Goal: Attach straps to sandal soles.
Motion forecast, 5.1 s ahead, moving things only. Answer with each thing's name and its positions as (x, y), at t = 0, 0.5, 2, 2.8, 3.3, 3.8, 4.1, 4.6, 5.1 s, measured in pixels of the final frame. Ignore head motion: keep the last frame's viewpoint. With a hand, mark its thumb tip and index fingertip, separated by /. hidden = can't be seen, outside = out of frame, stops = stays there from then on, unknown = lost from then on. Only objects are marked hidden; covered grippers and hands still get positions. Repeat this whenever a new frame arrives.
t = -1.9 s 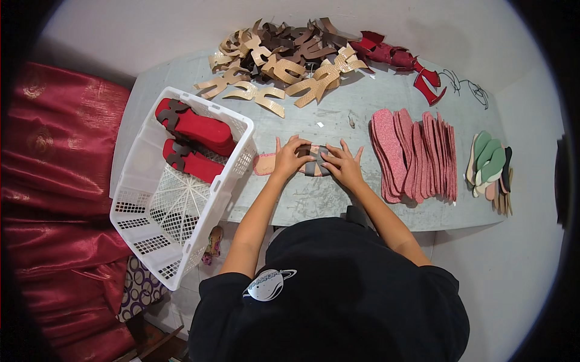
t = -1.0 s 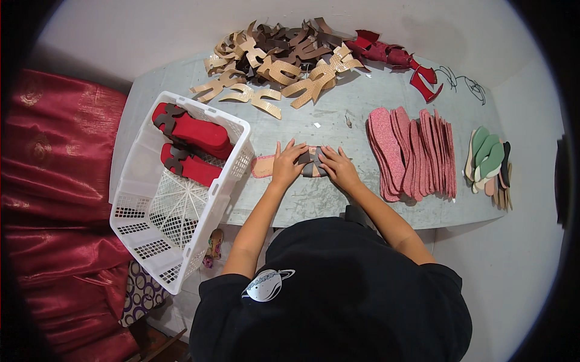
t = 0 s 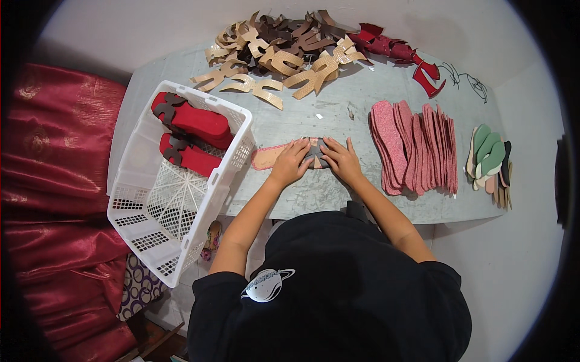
pink sandal sole with brown strap attached: (297, 154) (293, 152) (293, 152) (291, 144) (291, 145) (289, 143) (307, 141) (296, 128) (210, 122)
left hand: (312, 160)/(310, 146) (312, 160)/(311, 149) (316, 166)/(320, 152) (313, 151)/(322, 139) (315, 152)/(323, 141) (316, 147)/(319, 143) (327, 138)/(323, 131) (303, 103)/(301, 97) (192, 95)/(185, 98)
right hand: (325, 158)/(322, 148) (325, 158)/(323, 149) (325, 157)/(329, 141) (329, 149)/(326, 139) (329, 150)/(328, 139) (328, 150)/(328, 142) (340, 134)/(338, 131) (336, 104)/(332, 92) (230, 75)/(225, 73)

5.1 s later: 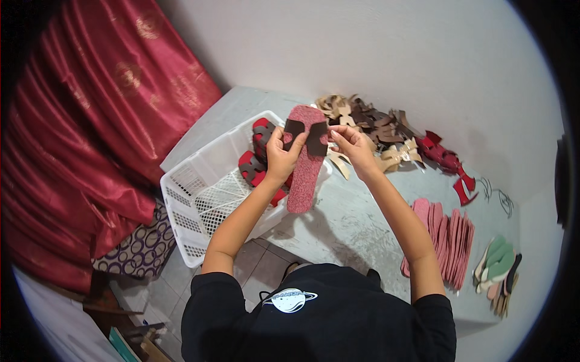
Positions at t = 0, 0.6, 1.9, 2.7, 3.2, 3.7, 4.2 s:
pink sandal sole with brown strap attached: (305, 159) (255, 177) (260, 179) (264, 179) (259, 175) stops
left hand: (304, 133)/(297, 133) (239, 156)/(235, 162) (248, 161)/(240, 168) (244, 154)/(226, 160) (371, 146)/(363, 120) (409, 234)/(410, 216) (409, 232)/(407, 228)
right hand: (334, 134)/(329, 131) (291, 171)/(288, 164) (285, 197)/(283, 186) (310, 201)/(306, 182) (395, 194)/(404, 183) (417, 252)/(431, 246) (407, 251)/(424, 247)

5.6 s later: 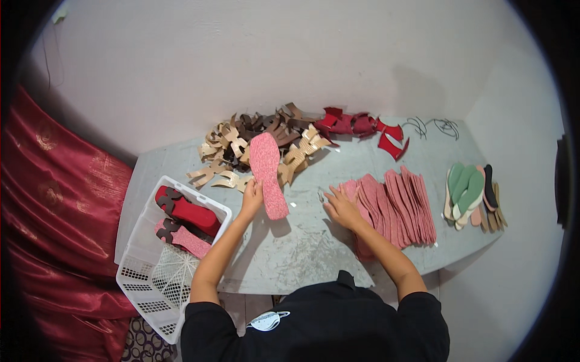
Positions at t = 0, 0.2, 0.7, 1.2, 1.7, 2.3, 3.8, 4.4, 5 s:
pink patterned sandal sole: (268, 176) (269, 180) (281, 184) (279, 179) (287, 182) (300, 202) (298, 203) stops
dark brown H-shaped strap: hidden hidden (299, 115) (299, 116) (333, 153) (334, 185) (313, 178) (313, 181) (309, 182)
left hand: (263, 182)/(265, 181) (262, 184)/(265, 183) (278, 186)/(282, 189) (276, 182)/(278, 180) (285, 191)/(283, 180) (295, 207)/(298, 199) (293, 210)/(301, 188) stops
right hand: (327, 205)/(326, 194) (316, 194)/(314, 183) (299, 154)/(299, 145) (306, 137)/(306, 130) (352, 156)/(351, 143) (343, 186)/(345, 177) (322, 213)/(332, 180) (328, 208)/(325, 187) (325, 211)/(319, 189)

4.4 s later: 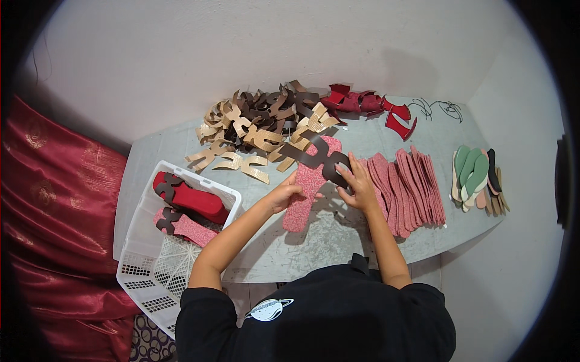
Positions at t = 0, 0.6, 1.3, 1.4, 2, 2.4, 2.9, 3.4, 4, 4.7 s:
pink patterned sandal sole: (309, 184) (307, 186) (304, 186) (304, 186) (301, 190) (300, 191) (300, 191) (298, 191) (282, 194) (300, 225)
dark brown H-shaped strap: (324, 160) (319, 161) (317, 162) (317, 163) (314, 165) (311, 166) (309, 167) (308, 166) (288, 171) (317, 215)
left hand: (303, 193)/(312, 166) (304, 192)/(311, 167) (302, 169)/(310, 166) (303, 170)/(310, 166) (301, 170)/(308, 170) (306, 173)/(310, 171) (304, 174)/(309, 172) (301, 173)/(308, 173) (286, 180)/(284, 187) (312, 227)/(315, 211)
right hand: (340, 189)/(337, 166) (338, 192)/(332, 168) (336, 192)/(331, 169) (335, 192)/(329, 170) (332, 195)/(328, 171) (329, 195)/(326, 170) (328, 195)/(325, 171) (327, 197)/(322, 172) (339, 217)/(334, 200) (349, 222)/(344, 209)

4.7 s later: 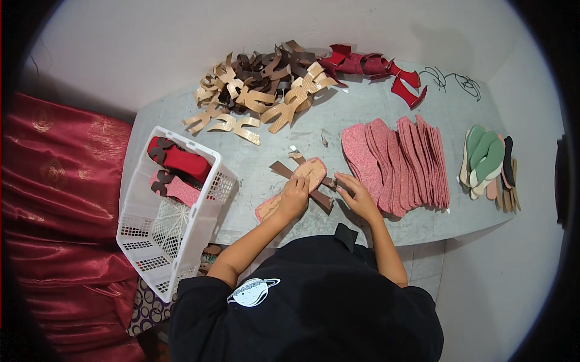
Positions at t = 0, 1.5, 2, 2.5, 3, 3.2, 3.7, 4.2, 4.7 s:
left hand: (304, 192)/(307, 176) (315, 198)/(310, 179) (315, 198)/(309, 178) (316, 197)/(309, 175) (312, 191)/(310, 176) (313, 190)/(312, 176) (316, 193)/(320, 183) stops
right hand: (340, 191)/(336, 176) (330, 201)/(331, 186) (326, 206)/(332, 185) unknown

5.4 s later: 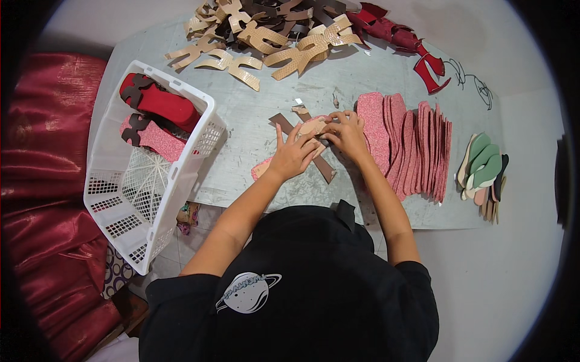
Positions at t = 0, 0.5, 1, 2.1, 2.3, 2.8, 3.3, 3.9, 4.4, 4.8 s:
left hand: (313, 153)/(317, 145) (312, 153)/(315, 137) (312, 152)/(311, 129) (325, 167)/(313, 124) (325, 167)/(312, 122) (324, 162)/(314, 119) (324, 161)/(315, 120) (323, 161)/(314, 120) (322, 157)/(312, 119) (319, 154)/(310, 99)
right hand: (325, 137)/(326, 131) (322, 137)/(320, 115) (322, 138)/(322, 115) (321, 150)/(338, 136) (322, 150)/(337, 137) (332, 158)/(336, 141) (327, 167)/(335, 139) (323, 164)/(336, 136) stops

